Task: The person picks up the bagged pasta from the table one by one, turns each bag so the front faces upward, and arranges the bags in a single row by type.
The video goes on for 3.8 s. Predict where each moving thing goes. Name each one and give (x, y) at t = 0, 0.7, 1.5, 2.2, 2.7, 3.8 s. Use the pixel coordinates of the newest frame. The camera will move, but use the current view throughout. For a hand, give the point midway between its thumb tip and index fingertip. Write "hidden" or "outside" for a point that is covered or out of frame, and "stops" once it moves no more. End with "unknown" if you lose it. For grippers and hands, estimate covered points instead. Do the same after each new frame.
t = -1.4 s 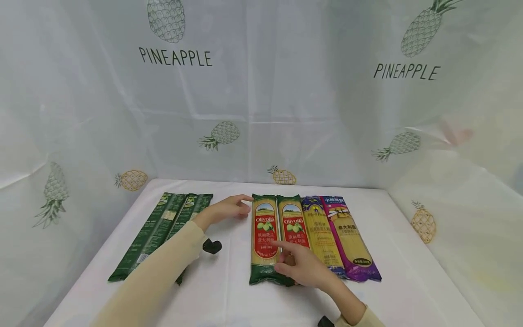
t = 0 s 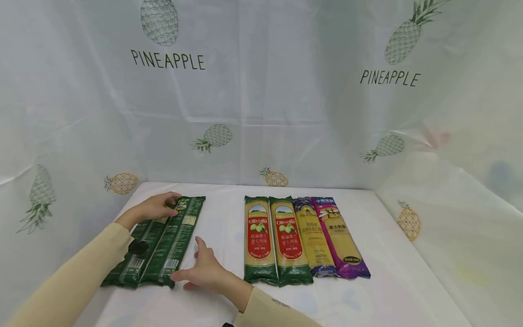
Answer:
green Olivoilà spaghetti bag: (174, 239) (176, 237) (192, 236) (227, 232) (250, 228) (260, 226)
left hand: (178, 206) (181, 210) (190, 208) (221, 198) (244, 190) (253, 192)
right hand: (182, 259) (170, 260) (194, 254) (231, 253) (259, 244) (267, 238)

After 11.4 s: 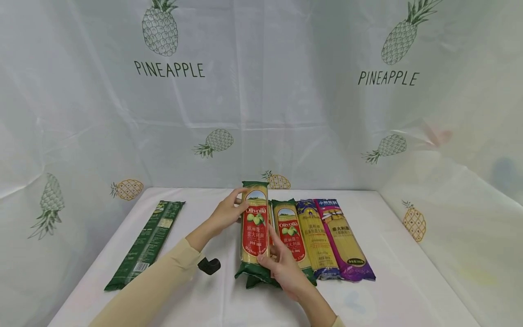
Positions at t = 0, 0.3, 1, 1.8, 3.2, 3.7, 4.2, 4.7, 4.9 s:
green Olivoilà spaghetti bag: (255, 230) (250, 232) (235, 234) stops
left hand: (249, 197) (244, 197) (229, 201) (226, 210) (227, 211) (227, 212) (227, 212) (225, 211) (222, 211)
right hand: (264, 240) (257, 243) (241, 245) (234, 250) (236, 257) (236, 258) stops

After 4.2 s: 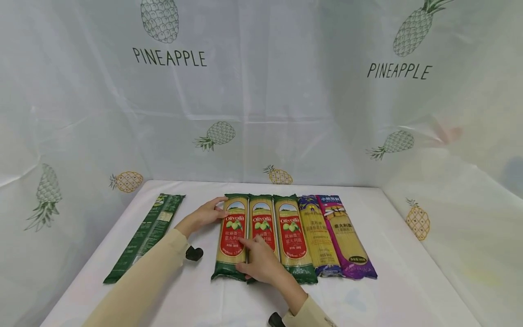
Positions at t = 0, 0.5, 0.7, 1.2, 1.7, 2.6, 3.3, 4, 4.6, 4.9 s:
green Olivoilà spaghetti bag: (148, 235) (148, 235) (148, 235) (148, 235) (148, 235) (149, 237) (162, 237) (216, 220) (258, 220) (261, 223)
left hand: (227, 208) (225, 206) (222, 207) (199, 205) (157, 203) (155, 210) (162, 209) (211, 185) (251, 185) (254, 188)
right hand: (236, 256) (238, 259) (239, 258) (230, 252) (204, 248) (165, 256) (167, 256) (224, 238) (270, 233) (272, 234)

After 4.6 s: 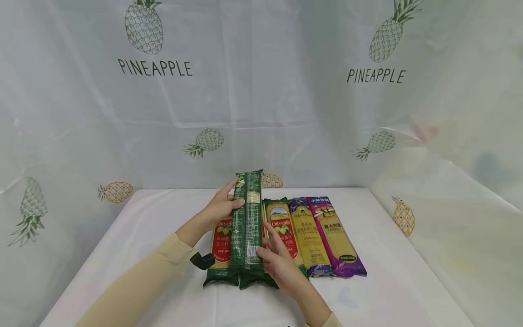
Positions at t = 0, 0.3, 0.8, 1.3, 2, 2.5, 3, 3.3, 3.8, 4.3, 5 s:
left hand: (241, 189) (244, 192) (248, 192) (255, 195) (250, 195) (250, 196) (251, 196) (253, 194) (255, 195) (249, 196) (249, 196)

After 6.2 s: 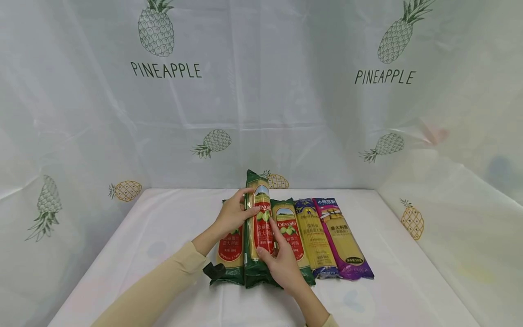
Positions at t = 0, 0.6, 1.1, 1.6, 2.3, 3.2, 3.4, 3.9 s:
green Olivoilà spaghetti bag: (259, 222) (257, 222) (256, 225) (254, 229) (248, 231) (210, 236) (204, 237) (200, 239)
left hand: (258, 200) (254, 198) (251, 199) (249, 199) (243, 198) (210, 205) (203, 205) (199, 212)
right hand: (265, 234) (266, 233) (266, 238) (264, 239) (256, 241) (215, 251) (208, 251) (201, 254)

